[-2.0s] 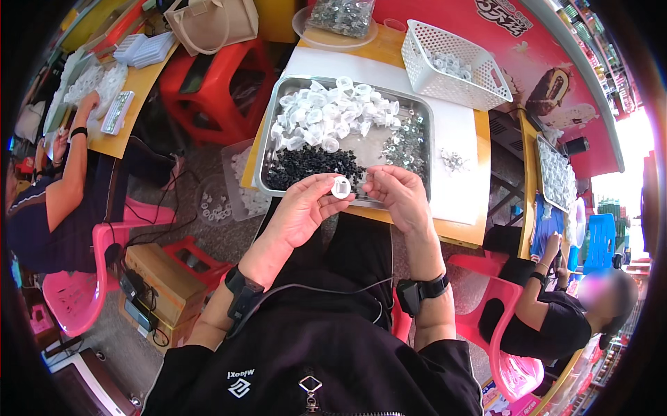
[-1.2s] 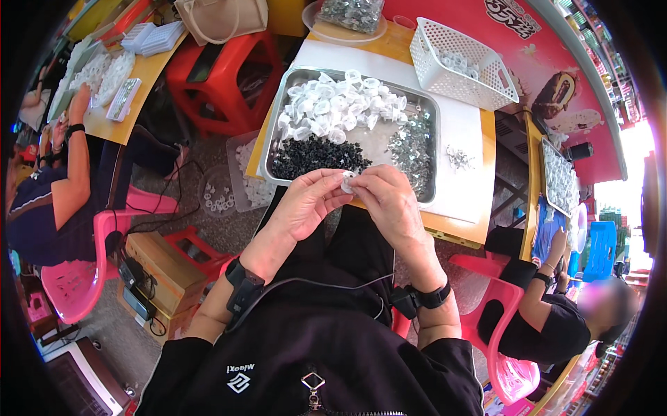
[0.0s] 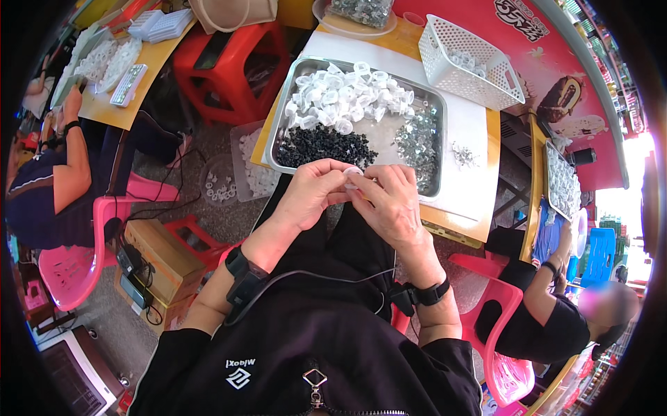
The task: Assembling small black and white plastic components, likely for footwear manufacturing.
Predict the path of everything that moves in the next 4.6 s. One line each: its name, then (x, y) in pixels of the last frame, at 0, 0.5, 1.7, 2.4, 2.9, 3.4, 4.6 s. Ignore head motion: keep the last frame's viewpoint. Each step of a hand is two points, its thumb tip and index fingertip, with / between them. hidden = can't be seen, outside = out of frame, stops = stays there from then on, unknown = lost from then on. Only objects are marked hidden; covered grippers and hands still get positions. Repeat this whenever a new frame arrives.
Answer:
white plastic cap: (352, 175) (353, 175) (341, 166) (350, 173) (350, 179) (350, 185) (357, 179)
small black plastic insert: hidden hidden hidden (377, 165) (379, 169) (359, 181) (357, 175)
left hand: (343, 169)/(352, 168) (340, 171)/(352, 167) (325, 161)/(339, 156) (334, 165)/(348, 160) (333, 170)/(348, 168) (336, 169)/(349, 175) (348, 174)/(354, 170)
right hand: (356, 191)/(353, 172) (357, 190)/(356, 174) (388, 159)/(393, 159) (385, 166)/(379, 156) (385, 169)/(380, 164) (365, 183)/(365, 175) (362, 178)/(364, 175)

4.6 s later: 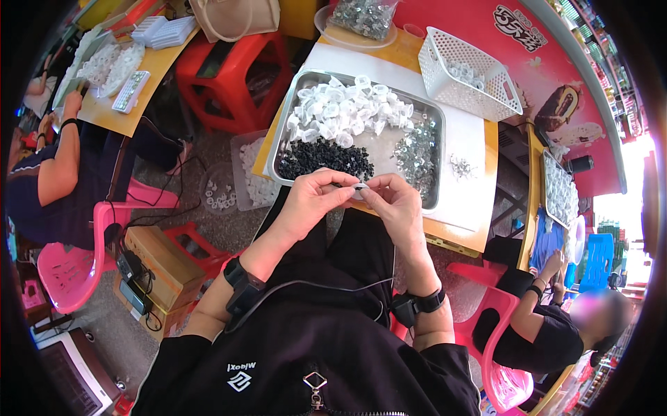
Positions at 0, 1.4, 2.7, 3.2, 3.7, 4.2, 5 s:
white plastic cap: (359, 191) (331, 203) (356, 186) (357, 189) (363, 184) hidden hidden
white plastic cap: hidden hidden hidden hidden hidden (388, 138) (358, 172)
left hand: (349, 187)/(355, 182) (320, 162)/(337, 201) (346, 194)/(347, 187) (347, 198)/(346, 192) (338, 190)/(337, 173) (328, 177)/(331, 170) (352, 179)/(357, 161)
right hand: (363, 190)/(365, 187) (341, 202)/(340, 194) (363, 194)/(370, 187) (362, 195)/(368, 194) (375, 179)/(378, 175) (392, 129)/(399, 124) (366, 177)/(367, 179)

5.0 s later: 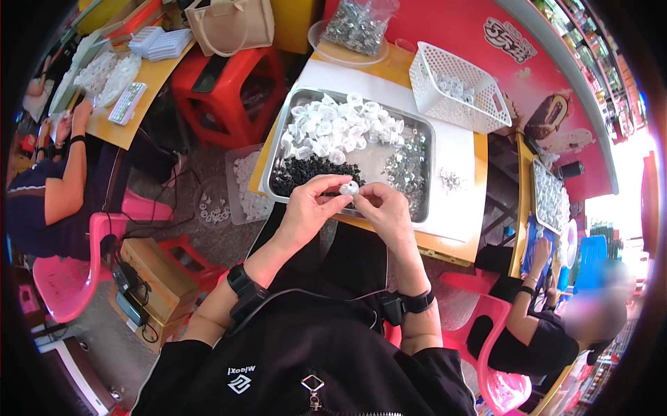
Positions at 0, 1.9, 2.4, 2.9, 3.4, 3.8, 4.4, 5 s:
white plastic cap: (349, 189) (343, 202) (341, 199) (339, 201) (339, 207) (345, 209) (343, 201) (330, 198)
left hand: (343, 196)/(348, 178) (329, 196)/(342, 190) (329, 197)/(340, 189) (328, 196)/(339, 193) (334, 199)/(341, 200) (334, 201)/(346, 199) (330, 196)/(344, 190) (316, 194)/(328, 187)
right hand: (356, 194)/(358, 195) (362, 202)/(358, 196) (347, 207)/(350, 199) (344, 214)/(343, 204) (342, 217)/(340, 205) (348, 220)/(347, 207) (348, 215)/(348, 200) (374, 178)/(375, 173)

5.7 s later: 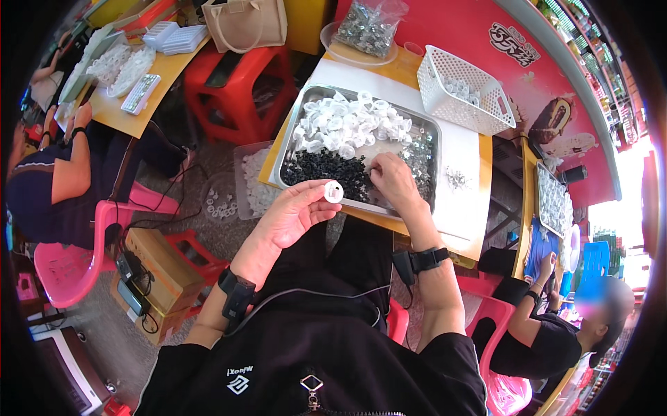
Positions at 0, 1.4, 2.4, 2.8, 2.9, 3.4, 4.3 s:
white plastic cap: (333, 192) (356, 184) (361, 198) (369, 207) (368, 208) (363, 212) (371, 202)
small black plastic insert: hidden (393, 182) (400, 186) (403, 191) (393, 198) (367, 209) (371, 197)
left hand: (318, 187)/(330, 182) (339, 172)/(355, 173) (346, 186)/(361, 187) (354, 190)/(369, 194) (354, 191)/(370, 197) (353, 191)/(364, 203) (360, 194)/(364, 190)
right hand: (374, 168)/(373, 164) (399, 182)/(394, 175) (406, 187)/(398, 180) (406, 193)/(401, 190) (398, 198)/(399, 193) (379, 216)/(376, 203) (377, 198)/(378, 194)

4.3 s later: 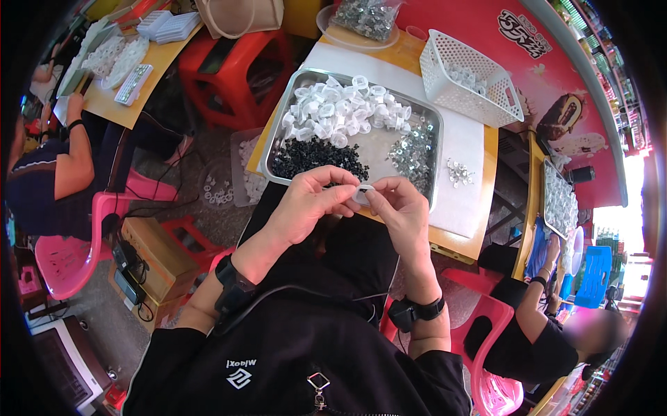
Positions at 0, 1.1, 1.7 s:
right hand: (369, 191)/(371, 187) (367, 200)/(378, 200) (372, 192)/(380, 189)

